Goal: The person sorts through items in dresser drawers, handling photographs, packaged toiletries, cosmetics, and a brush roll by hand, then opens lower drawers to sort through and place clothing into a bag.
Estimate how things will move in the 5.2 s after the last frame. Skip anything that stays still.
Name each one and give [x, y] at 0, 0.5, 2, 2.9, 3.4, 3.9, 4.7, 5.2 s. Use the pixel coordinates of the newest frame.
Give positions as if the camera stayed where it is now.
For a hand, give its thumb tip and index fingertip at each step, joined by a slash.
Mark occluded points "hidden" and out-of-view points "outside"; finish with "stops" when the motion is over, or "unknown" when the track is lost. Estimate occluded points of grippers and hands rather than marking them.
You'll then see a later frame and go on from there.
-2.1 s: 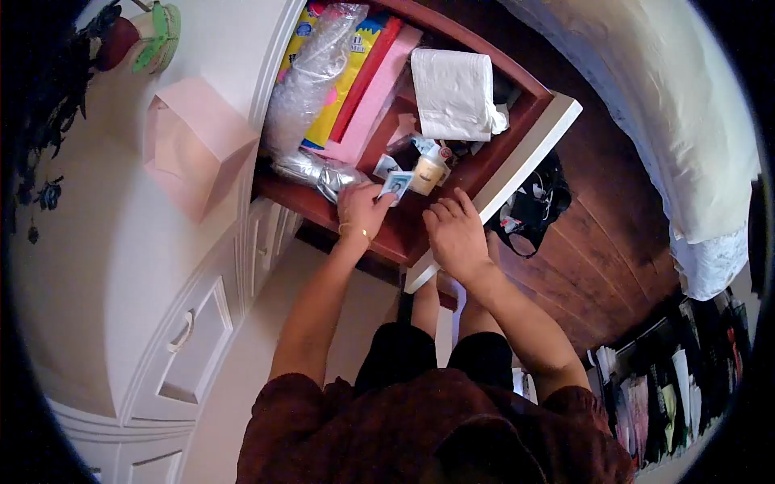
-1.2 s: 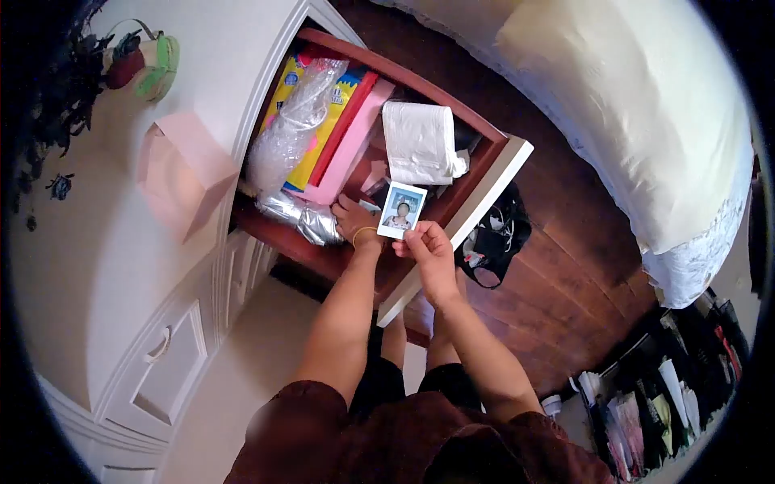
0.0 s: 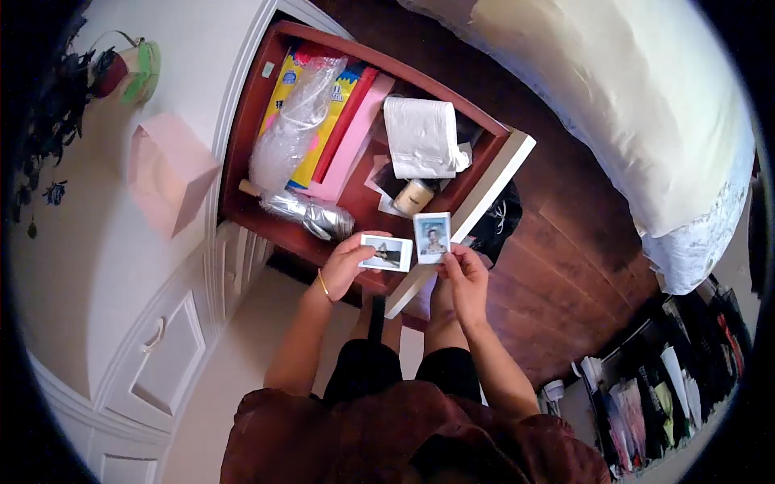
instant photo portrait with blue background: [432, 237] [437, 240] [394, 221] hidden hidden hidden hidden hidden
instant photo of figure in black: [385, 253] [390, 270] [396, 232] hidden hidden hidden hidden hidden
black pen with silver cap: hidden hidden hidden hidden [384, 225] [400, 218] hidden hidden
small beige toothpick jar: [414, 196] [414, 196] [414, 196] [414, 196] [414, 196] [414, 196] [414, 196] [400, 228]
left hand: [374, 249]/[387, 236] [379, 263]/[380, 239] [331, 226]/[347, 206] [353, 236]/[351, 228] [376, 207]/[379, 184] [388, 202]/[378, 172] [376, 227]/[369, 196] [397, 235]/[394, 220]
right hand: [447, 255]/[444, 250] [454, 254]/[449, 252] [414, 231]/[413, 220] [400, 250]/[394, 241] [431, 235]/[424, 224] [421, 257]/[415, 244] [489, 252]/[501, 243] [457, 237]/[462, 215]

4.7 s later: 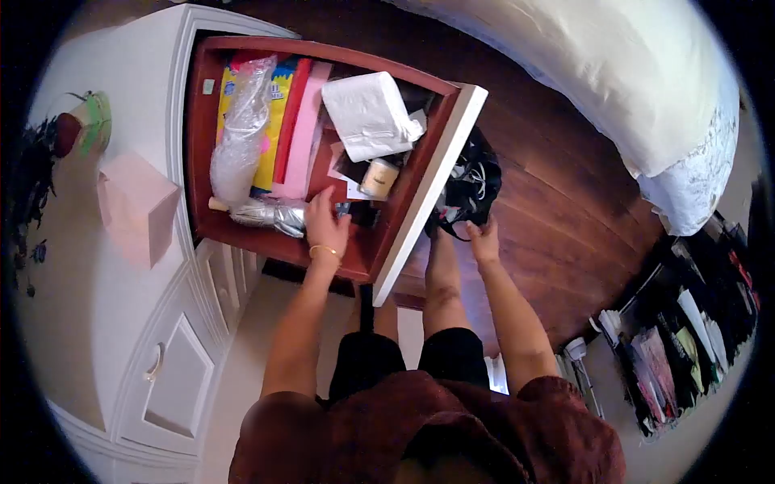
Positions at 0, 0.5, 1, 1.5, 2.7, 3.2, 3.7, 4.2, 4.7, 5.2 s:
small beige toothpick jar: [379, 179] [374, 212] [369, 218] [362, 226] [358, 220] [360, 226] stops
white barcode tag: hidden [366, 191] [366, 191] [365, 195] [448, 229] [447, 193] stops
white toilet paper roll: [367, 115] [367, 115] [367, 115] [367, 115] [367, 115] [367, 115] [367, 115] [367, 115] [360, 96] [364, 99]
left hand: [346, 216]/[331, 186] [372, 220]/[367, 205] [366, 208]/[342, 196] [357, 212]/[349, 211] [361, 236]/[359, 223] [365, 170]/[326, 152] [346, 160]/[343, 146] [341, 220]/[345, 215] [373, 169]/[368, 144] [343, 199]/[348, 184]
right hand: [472, 220]/[484, 209] [417, 211]/[417, 186] [419, 215]/[416, 195] [407, 228]/[403, 210] [443, 242]/[438, 239] [478, 219]/[490, 206] [418, 221]/[413, 198] [366, 171]/[364, 156] [392, 133]/[388, 115] [413, 156]/[393, 140]

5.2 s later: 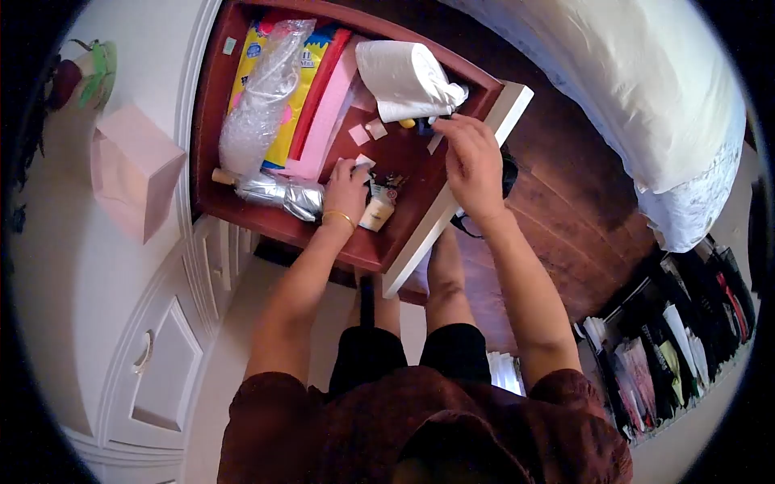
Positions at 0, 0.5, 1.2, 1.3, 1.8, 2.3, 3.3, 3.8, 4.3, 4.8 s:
white toilet paper roll: [404, 80] [404, 80] [404, 80] [404, 80] [404, 80] [404, 80] [422, 90] [363, 197] [384, 186] [384, 186]
dark beaded string: [390, 183] [381, 181] [384, 163] [386, 167] [383, 144] [383, 144] [383, 144] hidden hidden hidden
coiled white cable: hidden hidden hidden hidden hidden hidden hidden [416, 102] [389, 132] [411, 139]
small light blue box: hidden hidden hidden hidden hidden hidden hidden [403, 104] [403, 104] [366, 134]
left hand: [362, 183]/[368, 168] [370, 181]/[369, 174] [380, 177]/[379, 169] [370, 172]/[370, 166] [388, 203]/[395, 182] [399, 213]/[398, 213] [395, 101]/[401, 64] [351, 210]/[312, 187] [354, 144]/[337, 116] [350, 134]/[348, 126]
right hand: [457, 145]/[441, 126] [448, 148]/[437, 136] [403, 185]/[395, 168] [420, 173]/[415, 155] [501, 181]/[489, 195] [446, 236]/[437, 221] [424, 230]/[422, 206] [413, 130]/[448, 101] [379, 149]/[390, 142] [404, 145]/[400, 133]

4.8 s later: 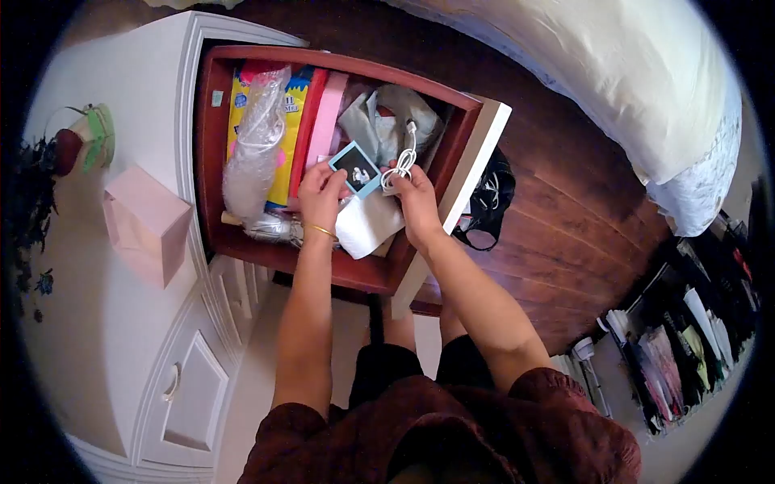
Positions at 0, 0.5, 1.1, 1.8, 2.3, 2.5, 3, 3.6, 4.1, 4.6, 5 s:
coiled white cable: [398, 169] [395, 190] [392, 196] [409, 138] stops
small light blue box: [356, 169] [347, 171] [327, 162] [327, 162] [327, 162] [327, 162] hidden hidden hidden hidden hidden
gray fabric pouch: [387, 121] [387, 121] [388, 149] [358, 171] [356, 172] [356, 165] stops
orange photo booth strip: hidden [438, 140] [438, 140] [434, 199] [431, 242] [433, 255] [464, 226] [450, 204] [417, 216] [433, 252] [467, 235]
left hand: [341, 171]/[338, 163] [347, 155]/[329, 127] [364, 189]/[366, 191] [368, 227]/[345, 195] [360, 224]/[335, 194] [363, 222]/[341, 195] [407, 216]/[414, 202] [420, 215]/[417, 197] [404, 214]/[409, 207] [440, 208]/[454, 192] [451, 207]/[461, 199]
right hand: [392, 176]/[389, 164] [394, 204]/[385, 180] [394, 207]/[384, 202] [435, 146]/[435, 120] [441, 244]/[426, 219] [448, 236]/[426, 226] [460, 232]/[448, 226] [469, 233]/[455, 219] [491, 212]/[514, 183] [449, 255]/[446, 244] [477, 252]/[465, 241]

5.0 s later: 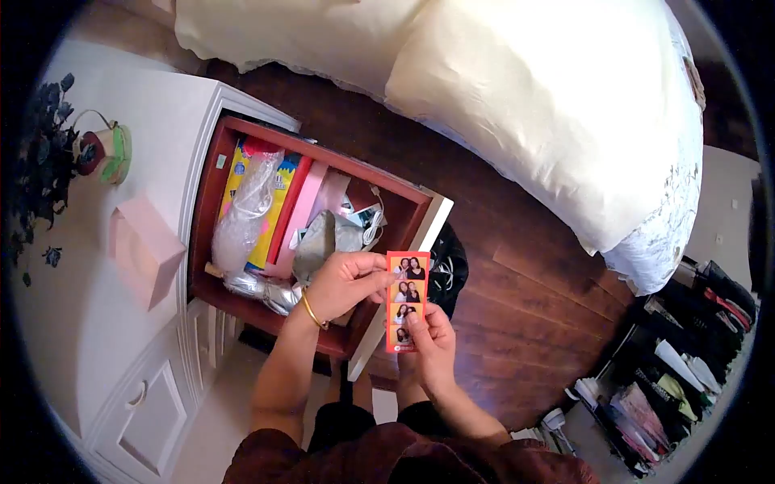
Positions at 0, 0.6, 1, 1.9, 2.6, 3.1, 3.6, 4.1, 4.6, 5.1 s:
wooden drawer with white front: [315, 236] [315, 236] [315, 236] [315, 236] [315, 236] [315, 236] [304, 235] [314, 251] [252, 236] [262, 239]
gray fabric pouch: [327, 241] [327, 241] [327, 241] [327, 241] [341, 275] [347, 221] [350, 241] stops
orange photo booth strip: [407, 301] [407, 300] [401, 296] [349, 249] [350, 182] stops
left hand: [391, 278]/[401, 272] [393, 273]/[404, 263] [388, 268]/[398, 260] [335, 232]/[325, 213] [317, 288]/[322, 267] [345, 269]/[331, 230] [376, 346]/[374, 323] [393, 362]/[390, 344] [283, 290]/[262, 270] [283, 304]/[258, 290]
right hand: [413, 314]/[404, 305] [415, 312]/[406, 304] [406, 311]/[398, 302] [404, 310]/[404, 288] [380, 319]/[380, 298] [380, 322]/[377, 305] [396, 312]/[405, 285] [380, 325]/[394, 278] [329, 327]/[322, 297] [313, 306]/[322, 272]

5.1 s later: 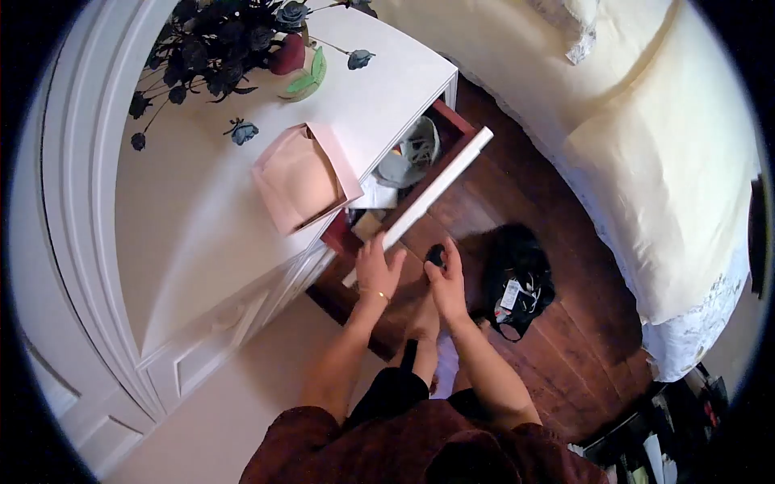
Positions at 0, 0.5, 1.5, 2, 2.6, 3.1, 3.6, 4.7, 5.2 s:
wooden drawer with white front: [400, 191] [438, 218] [438, 218] [438, 218] [436, 220] [429, 217] [415, 194] [389, 212] [389, 212]
wooden drawer with white front: hidden hidden hidden hidden hidden hidden hidden [410, 196] [432, 214]
white toilet paper roll: [377, 194] [377, 194] [461, 206] [464, 200] [464, 200] [464, 200] hidden hidden hidden
gray fabric pouch: [408, 152] [408, 152] [485, 181] [489, 180] [489, 180] [489, 180] hidden hidden hidden
pink hexagonal box: [305, 178] [308, 177] [438, 251] [429, 243] [434, 243] [434, 243] hidden hidden hidden
left hand: [401, 252]/[382, 232] [294, 206]/[267, 197] [424, 285]/[425, 282] [417, 272]/[415, 272] [497, 313]/[496, 308] [440, 249]/[437, 245] [410, 239]/[404, 233] [428, 329]/[432, 318] [445, 323]/[447, 309]
right hand: [430, 263]/[448, 239] [412, 286]/[413, 283] [481, 204]/[485, 202] [456, 238]/[452, 218] [471, 253]/[473, 228] [530, 323]/[534, 306] [507, 329]/[510, 315] [414, 202]/[410, 192] [456, 239]/[457, 233]

